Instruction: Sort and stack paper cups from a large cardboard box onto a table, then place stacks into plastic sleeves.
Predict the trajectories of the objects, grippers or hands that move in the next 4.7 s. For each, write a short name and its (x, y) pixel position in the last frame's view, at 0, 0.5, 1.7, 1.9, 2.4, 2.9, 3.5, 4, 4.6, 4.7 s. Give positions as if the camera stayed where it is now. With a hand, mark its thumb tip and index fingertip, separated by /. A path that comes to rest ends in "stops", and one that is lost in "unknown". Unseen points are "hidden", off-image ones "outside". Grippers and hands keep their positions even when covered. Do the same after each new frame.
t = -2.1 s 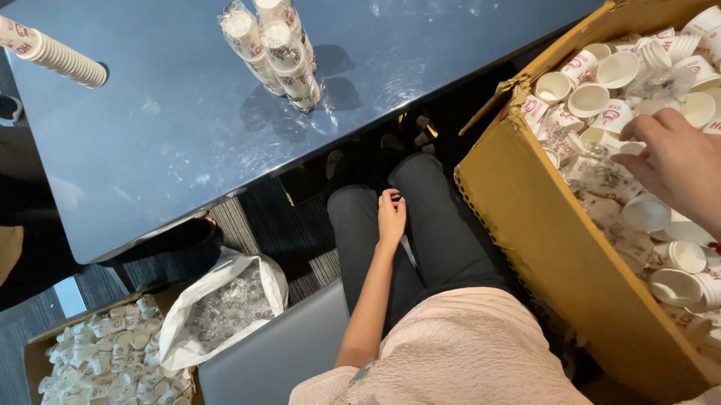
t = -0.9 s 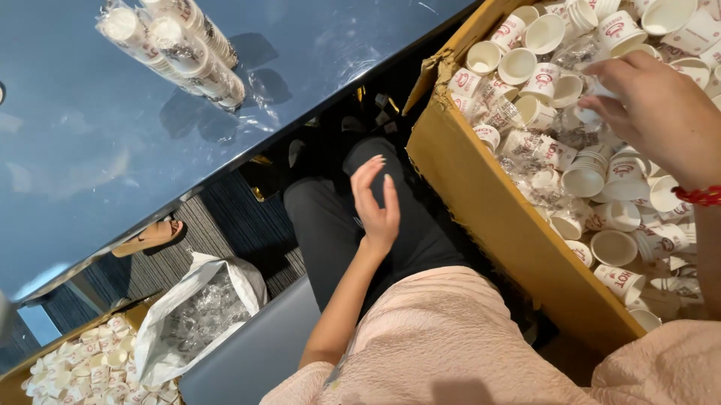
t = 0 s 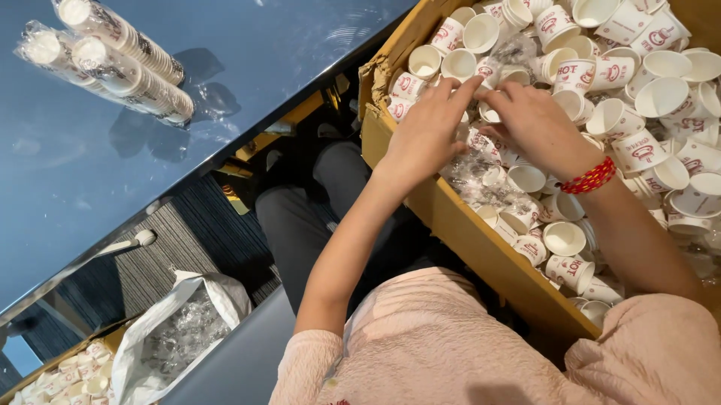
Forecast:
tall stack of white paper cups: hidden (470, 102) (497, 96) (486, 85) (514, 98) (493, 134) (488, 140) (492, 147) (490, 135) (488, 129)
left hand: (463, 149)/(480, 77) (452, 148)/(462, 147) (487, 84)/(484, 54) (492, 88)/(478, 42) (515, 170)/(509, 53) (511, 153)/(497, 113) (486, 165)/(486, 113) (502, 175)/(493, 115) (493, 161)/(492, 88) (487, 158)/(491, 73)
right hand: (483, 130)/(482, 97) (492, 179)/(476, 146) (487, 124)/(501, 65) (491, 136)/(508, 47) (510, 117)/(538, 92) (511, 151)/(519, 137) (494, 124)/(516, 76) (510, 85)/(535, 58) (531, 87)/(534, 86) (525, 82)/(533, 75)

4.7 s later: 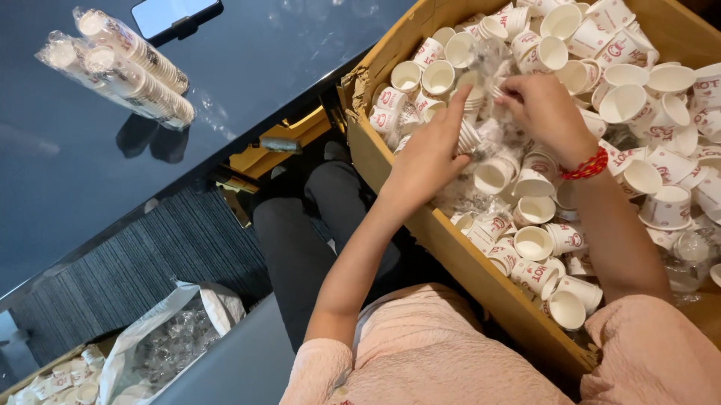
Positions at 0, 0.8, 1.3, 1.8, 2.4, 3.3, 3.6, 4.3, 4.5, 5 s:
tall stack of white paper cups: (465, 135) (466, 126) (470, 133) (465, 128) (460, 129) (453, 122) (461, 116) (472, 127) stops
white paper cup with red print: hidden hidden hidden hidden hidden (482, 75) (473, 90) hidden hidden hidden
short stack of white paper cups: hidden hidden hidden hidden hidden hidden hidden (536, 157) (536, 157) (546, 145)
left hand: (465, 163)/(466, 82) (475, 158)/(470, 83) (469, 160)/(458, 74) (472, 158)/(458, 72) (469, 151)/(455, 97) (458, 147)/(440, 80) (457, 149)/(454, 67) (474, 162)/(481, 96) (478, 156)/(482, 92) (474, 154)/(478, 91)
right hand: (502, 94)/(510, 88) (481, 138)/(472, 123) (506, 115)/(483, 80) (479, 114)/(468, 70) (487, 89)/(482, 66) (490, 69)/(485, 45) (478, 99)/(465, 81) (562, 139)/(558, 109) (535, 153)/(540, 124) (518, 192)/(533, 168)

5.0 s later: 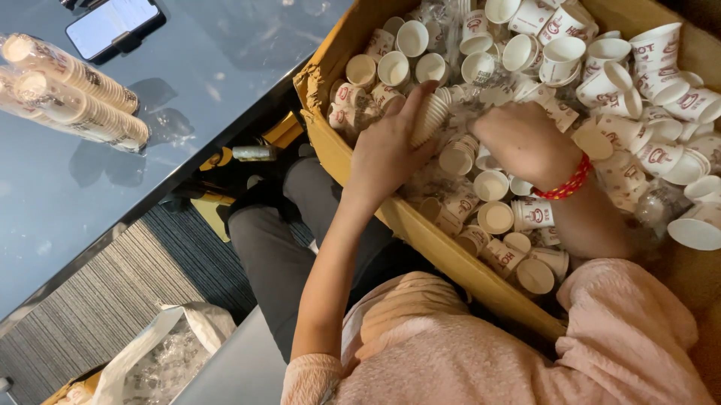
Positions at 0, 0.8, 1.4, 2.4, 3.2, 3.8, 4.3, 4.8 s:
tall stack of white paper cups: (430, 116) (441, 137) (477, 119) (424, 77) (197, 153) (169, 131) (149, 135) (149, 135)
short stack of white paper cups: (508, 123) (521, 103) (527, 88) hidden hidden hidden hidden hidden
left hand: (438, 141)/(431, 79) (440, 167)/(449, 88) (447, 168)/(447, 95) (388, 66)/(390, 49) (228, 156)/(187, 157) (205, 124)/(154, 138) (293, 225)/(260, 220) (304, 245)/(291, 238)
right hand: (492, 174)/(503, 148) (546, 84)/(525, 77) (520, 82)/(503, 71) (464, 119)/(443, 97) (273, 167)/(221, 127) (206, 131)/(174, 85) (470, 16)/(473, 9) (395, 114)/(370, 107)

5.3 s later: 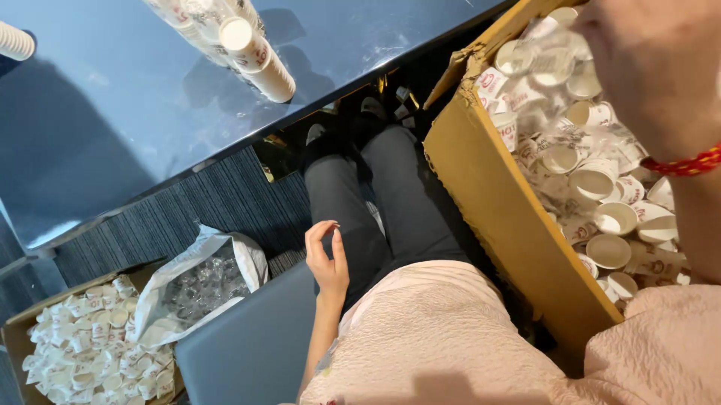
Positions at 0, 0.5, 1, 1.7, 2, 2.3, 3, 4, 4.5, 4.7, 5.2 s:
tall stack of white paper cups: (258, 61) (258, 61) (258, 61) (258, 61) (258, 61) (258, 61) (258, 61) (280, 101) (338, 180) (342, 190) (357, 189)
clear printed plastic sleeve: (552, 62) (311, 113) (101, 340) (362, 224) (314, 143) (291, 49) (264, 55) (284, 101) (343, 184) (345, 189) (361, 179)
left hand: (336, 233)/(332, 223) (333, 220)/(301, 204) (148, 274)/(151, 255) (324, 211)/(329, 215) (256, 142)/(263, 135) (211, 69)/(221, 76) (243, 74)/(248, 81) (279, 106)/(270, 102) (328, 186)/(326, 182) (324, 201)/(310, 188) (351, 238)/(312, 216)
right hand: (552, 47)/(567, 42) (350, 127)/(340, 113) (75, 306)/(36, 298) (323, 197)/(322, 199) (286, 104)/(290, 107) (285, 38)/(284, 29) (272, 29)/(281, 34) (298, 69)/(301, 67) (357, 175)/(358, 173) (361, 185)/(362, 182) (378, 192)/(381, 198)

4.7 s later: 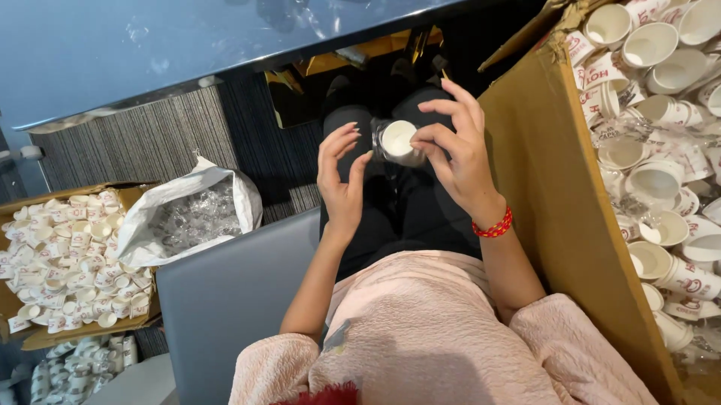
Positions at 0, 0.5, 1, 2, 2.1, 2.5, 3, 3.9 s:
tall stack of white paper cups: (400, 142) (416, 144) (384, 168) (397, 198) (397, 191) (390, 166) (385, 128) outside
clear printed plastic sleeve: (397, 144) (415, 141) (377, 164) (398, 194) (398, 189) (390, 167) (383, 127) outside
left hand: (366, 153)/(355, 134) (383, 198)/(347, 166) (403, 167)/(363, 140) (390, 198)/(398, 185) (391, 200)/(394, 184) (362, 138)/(366, 137) (323, 94)/(339, 94) (259, 21)/outside
right hand: (414, 143)/(418, 140) (430, 155)/(433, 162) (399, 206)/(419, 158) (396, 212)/(398, 187) (394, 216)/(397, 193) (397, 201)/(414, 168) (379, 155)/(417, 126) (368, 66)/(381, 29)

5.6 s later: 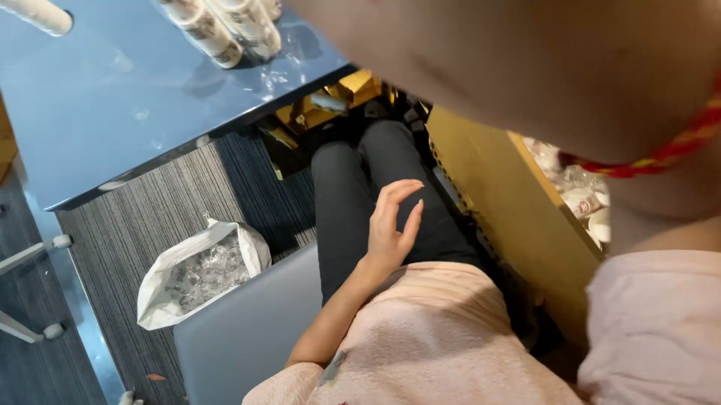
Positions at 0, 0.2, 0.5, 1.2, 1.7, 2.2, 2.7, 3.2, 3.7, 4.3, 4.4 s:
short stack of white paper cups: hidden hidden hidden (584, 56) (588, 52) (613, 36) (575, 13) (544, 50) (569, 44) (544, 89) (523, 105)
left hand: (418, 202)/(414, 185) (423, 212)/(428, 205) (447, 215)/(456, 209) (479, 245)/(487, 238) (473, 249)/(483, 234) (464, 241)/(477, 229) (453, 204)/(469, 195) (508, 163)/(511, 148) (501, 157)/(492, 153) (496, 163)/(486, 160) (494, 163)/(487, 160)

